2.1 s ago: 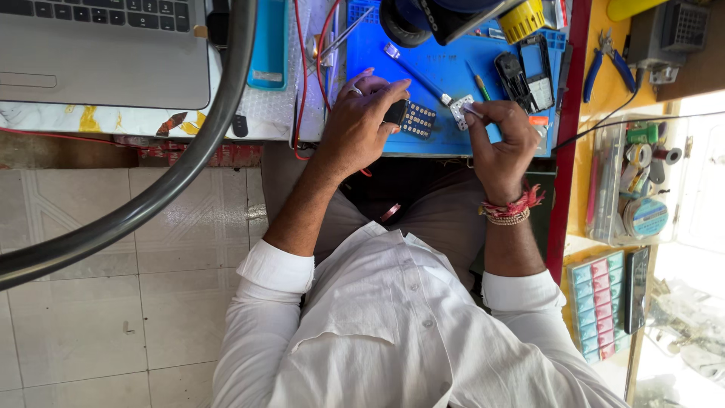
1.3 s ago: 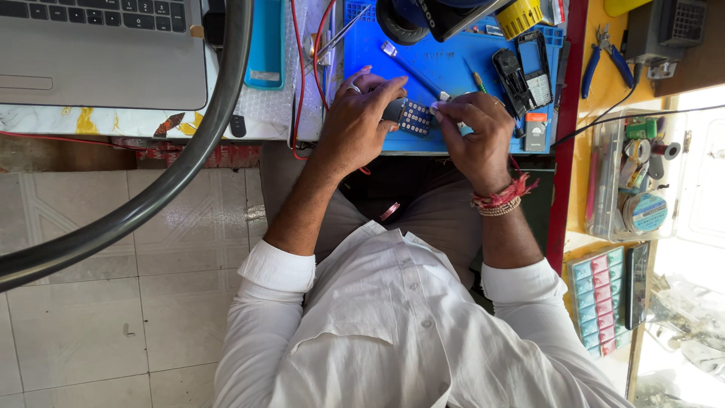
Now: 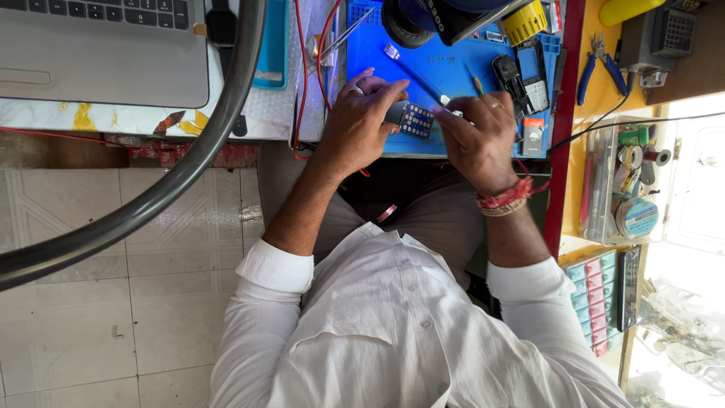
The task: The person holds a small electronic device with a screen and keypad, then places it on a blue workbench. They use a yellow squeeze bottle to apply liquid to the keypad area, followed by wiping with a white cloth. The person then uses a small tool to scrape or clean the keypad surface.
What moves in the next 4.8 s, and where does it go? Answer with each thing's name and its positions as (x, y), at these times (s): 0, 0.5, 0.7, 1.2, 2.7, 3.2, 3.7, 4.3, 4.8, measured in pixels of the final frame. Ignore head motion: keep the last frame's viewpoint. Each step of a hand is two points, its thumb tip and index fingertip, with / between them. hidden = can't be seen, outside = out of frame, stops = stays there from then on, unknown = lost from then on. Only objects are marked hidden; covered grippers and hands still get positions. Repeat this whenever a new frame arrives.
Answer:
small white eraser: (455, 113) (422, 108) (435, 115) (440, 110) (410, 108) (404, 116) (408, 106) (410, 108) (406, 134)
right hand: (438, 114)/(431, 111) (438, 120)/(429, 112) (438, 119)/(427, 112) (448, 116)/(440, 111) (423, 116)/(416, 110) (417, 124)/(408, 119) (415, 123)/(407, 117) (416, 125)/(409, 122) (413, 127)/(406, 124)

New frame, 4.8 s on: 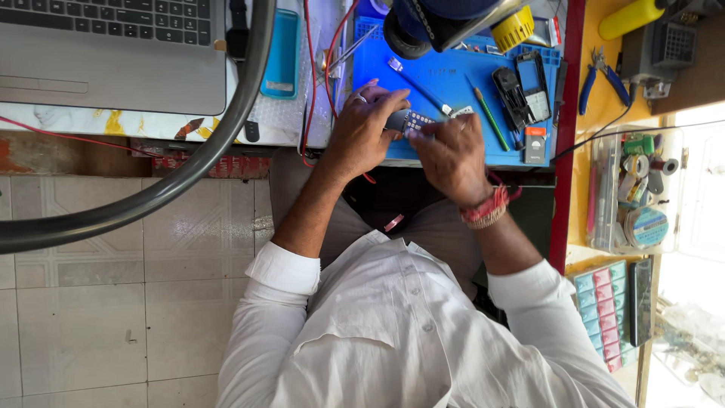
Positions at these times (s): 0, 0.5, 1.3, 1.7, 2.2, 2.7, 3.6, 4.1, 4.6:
small white eraser: (412, 135) (428, 113) (433, 138) (429, 150) (433, 162) (432, 131) (433, 123) (435, 129) (431, 133)
right hand: (418, 129)/(412, 126) (429, 130)/(426, 129) (436, 132)/(434, 130) (435, 154)/(434, 148) (441, 161)/(438, 157) (441, 132)/(444, 126) (434, 133)/(436, 129) stops

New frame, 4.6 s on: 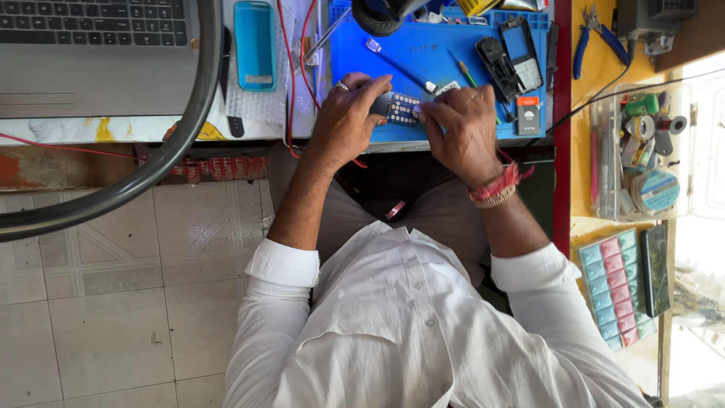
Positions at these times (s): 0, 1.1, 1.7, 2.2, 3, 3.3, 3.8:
small white eraser: (417, 110) (420, 107) (424, 119) (428, 128) (495, 107) (473, 96) (475, 84)
left hand: (385, 118)/(389, 75) (385, 116)/(389, 73) (386, 117)/(390, 75) (386, 118)/(391, 74) (386, 119)/(391, 72) (389, 120)/(391, 70) (347, 159)/(346, 157)
right hand: (421, 110)/(422, 105) (417, 111)/(421, 108) (418, 106)/(422, 109) (430, 128)/(431, 119) (485, 104)/(495, 101) (471, 98)/(477, 92) (523, 95)/(529, 102)

